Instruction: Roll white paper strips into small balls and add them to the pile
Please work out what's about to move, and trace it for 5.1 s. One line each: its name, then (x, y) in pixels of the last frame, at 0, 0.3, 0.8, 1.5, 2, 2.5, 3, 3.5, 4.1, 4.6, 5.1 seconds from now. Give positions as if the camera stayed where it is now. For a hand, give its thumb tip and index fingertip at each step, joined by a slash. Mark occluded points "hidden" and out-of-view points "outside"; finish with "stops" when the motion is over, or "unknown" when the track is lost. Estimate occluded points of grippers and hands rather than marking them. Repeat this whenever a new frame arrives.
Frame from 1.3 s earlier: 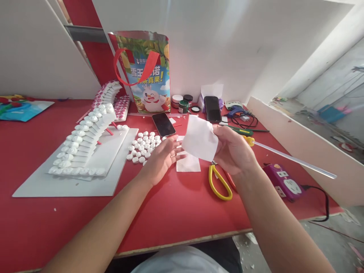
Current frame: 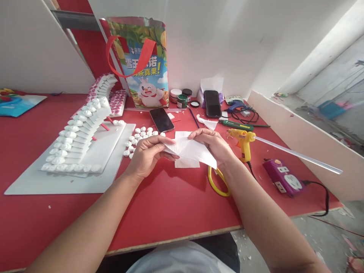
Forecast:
white tissue paper sheet: (192, 150) (192, 151) (190, 155) (193, 173) (191, 162) (193, 163) (190, 157) (190, 153) (194, 163) (190, 159) (190, 154)
left hand: (170, 143)/(174, 143) (172, 146)/(176, 147) (178, 145)/(177, 150) (182, 155)/(179, 167) (179, 149)/(177, 160) (180, 148)/(181, 157) (179, 147)/(185, 145) (167, 147)/(177, 145) (177, 152)/(184, 147) (177, 151)/(182, 149) (171, 145)/(174, 142)
right hand: (194, 138)/(192, 138) (196, 140)/(194, 142) (192, 147)/(185, 139) (188, 135)/(174, 124) (183, 132)/(186, 144) (183, 150)/(189, 154) (185, 151)/(189, 148) (195, 147)/(192, 145) (200, 134)/(189, 145) (186, 154)/(184, 153) (194, 150)/(187, 148)

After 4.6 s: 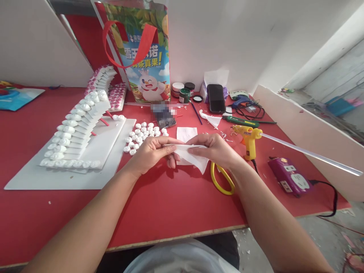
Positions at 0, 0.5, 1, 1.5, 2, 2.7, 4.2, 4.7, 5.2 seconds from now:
white tissue paper sheet: (192, 156) (193, 151) (192, 176) (185, 151) (181, 151) (180, 154) (183, 149) (182, 146) (186, 150)
left hand: (179, 148)/(184, 146) (173, 141)/(176, 139) (176, 154)/(179, 157) (182, 151)/(180, 147) (186, 152)/(180, 151) (182, 152)/(174, 163) (180, 152)/(174, 159) (178, 145)/(175, 153) (181, 146)/(176, 156)
right hand: (189, 151)/(186, 150) (197, 147)/(190, 145) (186, 139)/(178, 151) (180, 151)/(190, 159) (182, 150)/(187, 159) (182, 155)/(180, 157) (186, 152)/(191, 160) (182, 142)/(185, 153) (182, 141)/(187, 152)

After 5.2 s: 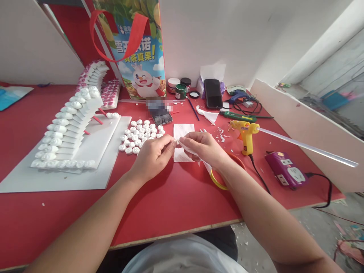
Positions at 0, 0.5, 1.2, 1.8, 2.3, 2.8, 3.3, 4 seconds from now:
white tissue paper sheet: (183, 146) (178, 143) (190, 152) (197, 162) (192, 156) (180, 141) (185, 148) (190, 154)
left hand: (177, 143)/(172, 153) (176, 144)/(173, 153) (178, 142)/(178, 153) (173, 145)/(174, 153) (178, 145)/(182, 142) (179, 141)/(184, 140) (176, 138)/(180, 138) (174, 141)/(182, 136)
right hand: (178, 138)/(184, 149) (177, 144)/(182, 147) (178, 146)/(186, 148) (181, 144)/(188, 146) (182, 142)/(186, 145) (179, 142)/(182, 147) (176, 140)/(182, 142) (176, 140)/(183, 145)

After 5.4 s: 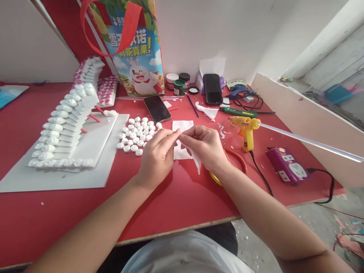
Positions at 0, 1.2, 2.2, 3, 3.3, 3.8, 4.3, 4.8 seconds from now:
left hand: (174, 140)/(186, 131) (178, 140)/(181, 141) (175, 138)/(179, 139) (177, 137)/(178, 138) (176, 136)/(181, 135) (176, 138)/(185, 132) (176, 137)/(184, 134) (176, 136)/(182, 136)
right hand: (176, 136)/(184, 141) (183, 145)/(177, 146) (174, 140)/(177, 151) (179, 138)/(184, 145) (179, 136)/(181, 143) (179, 134)/(181, 140) (179, 136)/(180, 142) (181, 132)/(176, 139)

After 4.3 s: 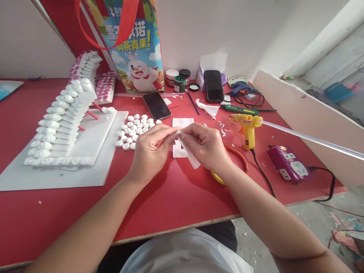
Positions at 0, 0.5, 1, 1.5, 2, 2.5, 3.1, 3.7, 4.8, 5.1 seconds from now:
white tissue paper sheet: (190, 153) (194, 151) (186, 143) (186, 148) (182, 138) (184, 145) (186, 144) (189, 145) (183, 134) (180, 135)
left hand: (177, 135)/(185, 132) (177, 134)/(183, 134) (179, 132)/(180, 130) (175, 134)/(184, 126) (177, 133)/(183, 134) (175, 135)/(186, 124) (178, 133)/(186, 127) (174, 131)/(178, 132) (178, 133)/(184, 129) (179, 133)/(186, 131)

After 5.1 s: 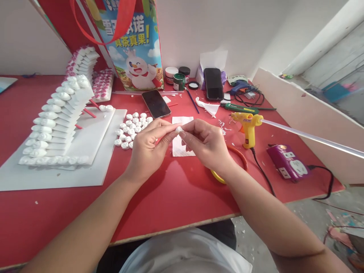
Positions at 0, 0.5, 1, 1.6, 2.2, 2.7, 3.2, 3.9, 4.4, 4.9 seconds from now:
white tissue paper sheet: (180, 133) (189, 138) (181, 130) (182, 130) (187, 136) (182, 139) (183, 137) (183, 141) (185, 140) (176, 132)
left hand: (179, 132)/(186, 129) (174, 128)/(178, 130) (177, 129)/(178, 129) (177, 132)/(185, 123) (174, 130)/(179, 130) (177, 129)/(177, 130) (180, 132)/(178, 131) (179, 133)/(183, 132) (176, 132)/(181, 129) (178, 131)/(178, 130)
right hand: (179, 132)/(181, 137) (186, 118)/(177, 132) (175, 131)/(180, 137) (181, 129)/(184, 139) (183, 120)/(179, 138) (176, 133)/(173, 134) (178, 133)/(184, 142) (180, 133)/(180, 141) (186, 116)/(173, 135) (176, 132)/(180, 144)

